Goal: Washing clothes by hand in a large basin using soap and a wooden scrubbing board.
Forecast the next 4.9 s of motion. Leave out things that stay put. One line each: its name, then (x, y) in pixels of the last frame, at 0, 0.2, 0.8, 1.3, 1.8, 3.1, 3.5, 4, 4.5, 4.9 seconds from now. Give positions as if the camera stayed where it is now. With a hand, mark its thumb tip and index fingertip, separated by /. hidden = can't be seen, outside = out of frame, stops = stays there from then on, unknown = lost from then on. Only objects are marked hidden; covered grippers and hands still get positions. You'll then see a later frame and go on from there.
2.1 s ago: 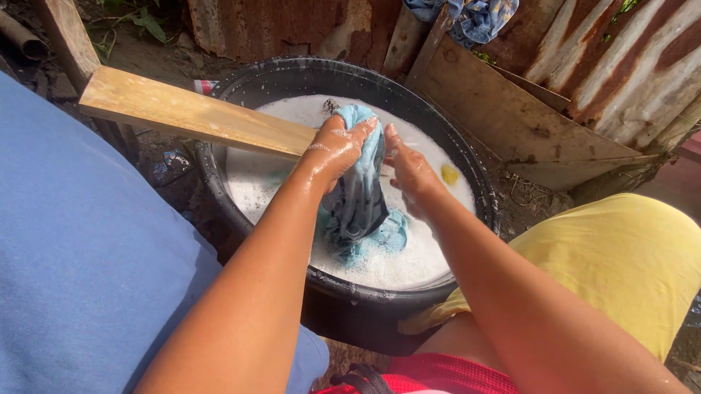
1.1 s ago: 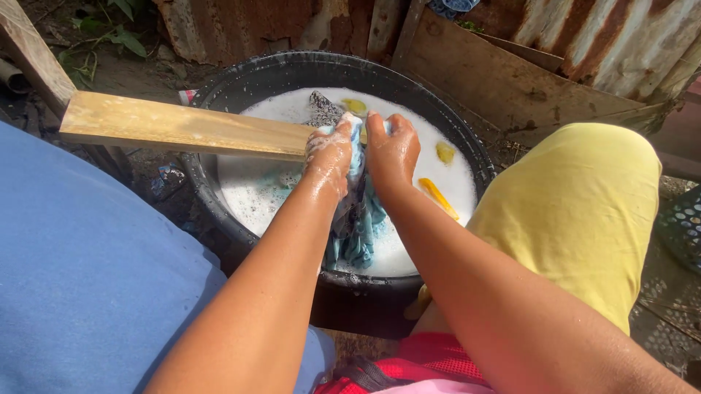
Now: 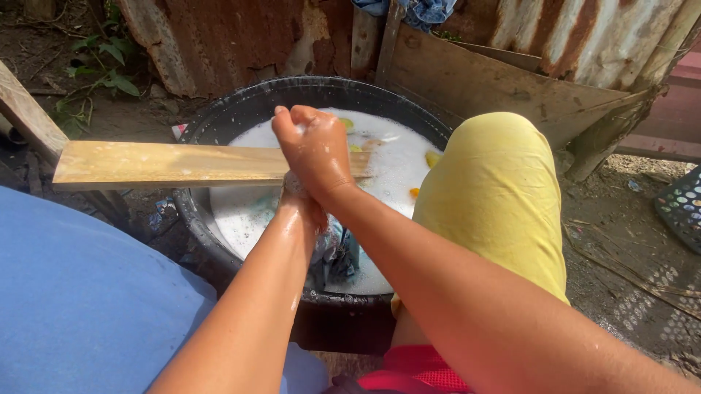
light blue striped garment: (335, 243) (358, 202) (346, 243) (359, 199) (353, 250) (363, 223) (348, 189) (334, 185) (356, 200) (353, 204)
left hand: (307, 144)/(329, 144) (323, 146)/(344, 146) (359, 138)/(362, 160) (371, 136)/(354, 135) (325, 140)/(336, 150) (352, 151)/(357, 164) (328, 130)/(287, 124) (275, 127)/(286, 151) (335, 152)/(339, 162) (319, 155)/(306, 162)
right hand: (285, 107)/(297, 133) (344, 98)/(351, 122) (307, 113)/(309, 131) (398, 120)/(386, 147) (332, 84)/(332, 143) (334, 101)/(344, 125) (401, 120)/(400, 135) (409, 114)/(404, 136) (396, 130)/(388, 150) (386, 142)/(377, 158)

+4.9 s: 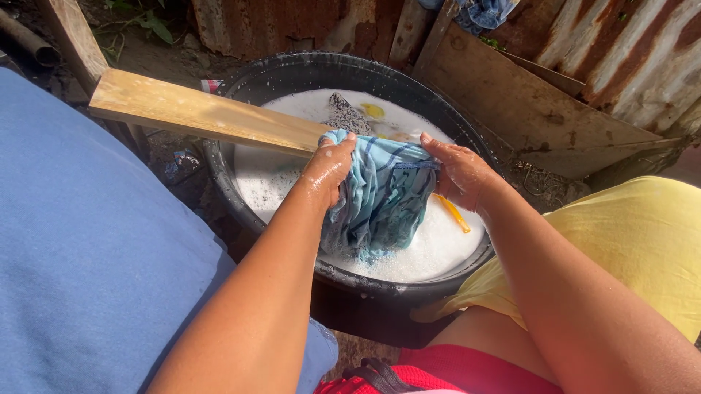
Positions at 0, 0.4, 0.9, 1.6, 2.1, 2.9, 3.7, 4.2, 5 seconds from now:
light blue striped garment: (378, 192) (376, 237) (377, 227) (378, 216) (374, 223) (379, 204) (371, 197) (383, 167) (397, 191)
left hand: (354, 136)/(336, 141) (373, 141)/(375, 151) (350, 143)/(376, 142) (334, 135)/(366, 125) (351, 121)/(376, 123) (362, 125)/(386, 131) (417, 141)/(394, 130) (348, 123)/(339, 139) (398, 104)/(401, 127)
right hand: (427, 135)/(411, 150) (341, 123)/(357, 152) (349, 121)/(353, 130) (341, 114)/(345, 127) (334, 116)/(346, 134) (371, 44)/(374, 88) (420, 82)/(385, 112) (397, 73)/(397, 75) (420, 95)/(419, 114)

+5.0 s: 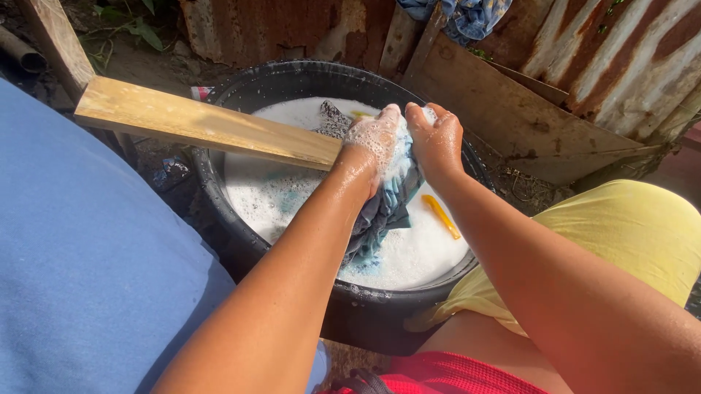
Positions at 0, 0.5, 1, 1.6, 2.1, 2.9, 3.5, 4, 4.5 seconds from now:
light blue striped garment: (386, 197) (352, 183) (365, 181) (362, 201) (350, 167) (389, 185) (374, 218) (364, 217) (359, 207)
left hand: (385, 112)/(388, 135) (376, 112)/(356, 97) (337, 114)/(358, 127) (399, 149)/(363, 113) (307, 93)/(310, 123) (364, 129)/(387, 125) (338, 155)/(364, 133) (339, 150)/(367, 137) (327, 121)/(357, 111)
right hand: (406, 104)/(405, 122) (379, 99)/(373, 122) (349, 70)/(355, 90) (390, 88)/(403, 105) (389, 115)/(385, 120) (379, 98)/(380, 107) (343, 114)/(350, 112) (331, 123)/(336, 134) (330, 99)/(340, 123)

